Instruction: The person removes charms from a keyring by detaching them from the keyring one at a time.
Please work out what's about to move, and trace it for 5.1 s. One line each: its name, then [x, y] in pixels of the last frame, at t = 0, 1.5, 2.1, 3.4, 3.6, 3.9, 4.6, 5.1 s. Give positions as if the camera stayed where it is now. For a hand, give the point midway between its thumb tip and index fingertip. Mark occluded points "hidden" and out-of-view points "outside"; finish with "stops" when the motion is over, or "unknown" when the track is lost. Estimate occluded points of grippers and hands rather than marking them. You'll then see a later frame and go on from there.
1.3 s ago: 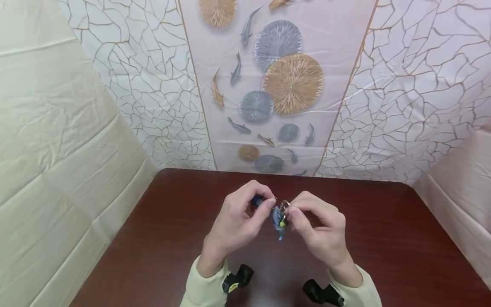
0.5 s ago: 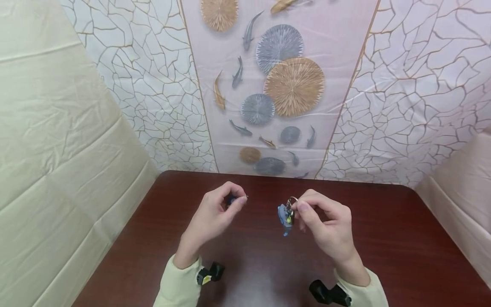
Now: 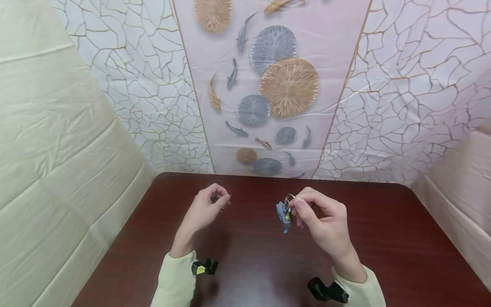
left hand: [233, 197] [216, 211] [215, 211] [251, 198] [253, 201] [271, 206] [292, 205] [294, 206]

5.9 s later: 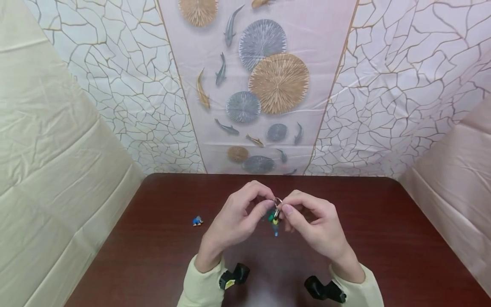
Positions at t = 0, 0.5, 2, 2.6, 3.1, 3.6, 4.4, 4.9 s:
keyring with key and charms: [275, 216] [273, 218] [270, 221] [268, 213] [268, 217] [268, 218] [274, 219] [280, 225]
left hand: [279, 203] [276, 203] [273, 204] [273, 200] [271, 202] [274, 202] [283, 205] [287, 209]
right hand: [287, 210] [284, 212] [277, 217] [276, 217] [277, 213] [279, 207] [282, 208] [288, 209]

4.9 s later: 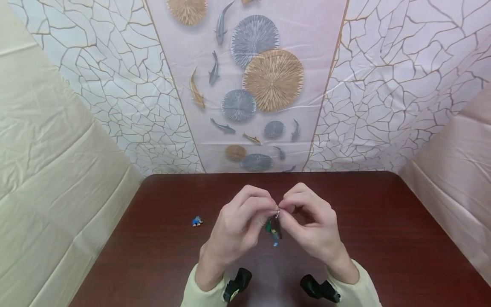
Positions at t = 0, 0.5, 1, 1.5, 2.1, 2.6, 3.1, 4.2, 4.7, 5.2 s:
keyring with key and charms: [275, 225] [274, 226] [273, 223] [271, 219] [270, 215] [267, 213] stops
gray-blue charm: hidden hidden hidden [257, 207] [255, 202] [253, 201] [254, 204] [250, 198] stops
left hand: [281, 208] [280, 211] [278, 210] [276, 205] [272, 199] [269, 198] [272, 202] [268, 196] [270, 199] [270, 199]
right hand: [283, 208] [283, 213] [284, 210] [281, 209] [281, 201] [275, 205] [277, 204] [274, 208] [274, 211] [272, 214]

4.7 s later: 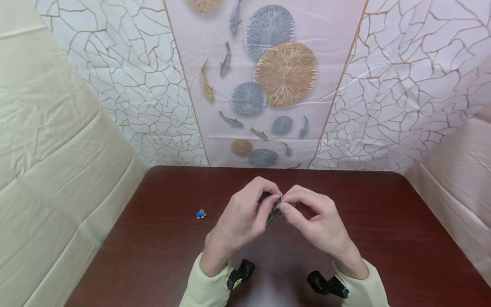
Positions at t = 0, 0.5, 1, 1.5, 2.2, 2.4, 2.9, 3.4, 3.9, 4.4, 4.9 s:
gray-blue charm: [264, 197] [264, 197] [263, 197] [264, 197] [262, 198] [264, 198] [261, 195] [264, 196] [264, 196] [262, 191] [254, 193]
left hand: [283, 195] [283, 195] [281, 196] [283, 198] [281, 199] [282, 199] [281, 195] [283, 196] [283, 196] [281, 194] [272, 192]

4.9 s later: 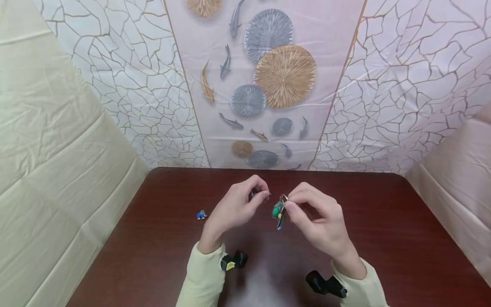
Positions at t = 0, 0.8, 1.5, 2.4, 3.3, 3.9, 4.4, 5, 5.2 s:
gray-blue charm: [253, 194] [234, 192] [232, 203] [223, 216] stops
left hand: [272, 193] [246, 184] [238, 195] [225, 208] [226, 203] [235, 192] [254, 190] [273, 193] [280, 194]

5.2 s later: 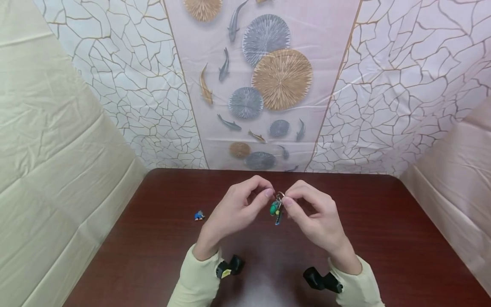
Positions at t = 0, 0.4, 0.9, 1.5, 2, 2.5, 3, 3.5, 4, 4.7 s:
keyring with key and charms: [277, 208] [277, 208] [276, 209] [273, 211] [274, 213] [272, 213] [272, 216] [274, 220] [279, 224] [278, 219]
left hand: [277, 193] [283, 197] [281, 199] [278, 198] [279, 202] [278, 199] [280, 198] [284, 204] [284, 210] [281, 211]
right hand: [287, 201] [288, 201] [285, 203] [280, 209] [284, 207] [281, 206] [280, 204] [285, 208] [289, 210] [286, 212]

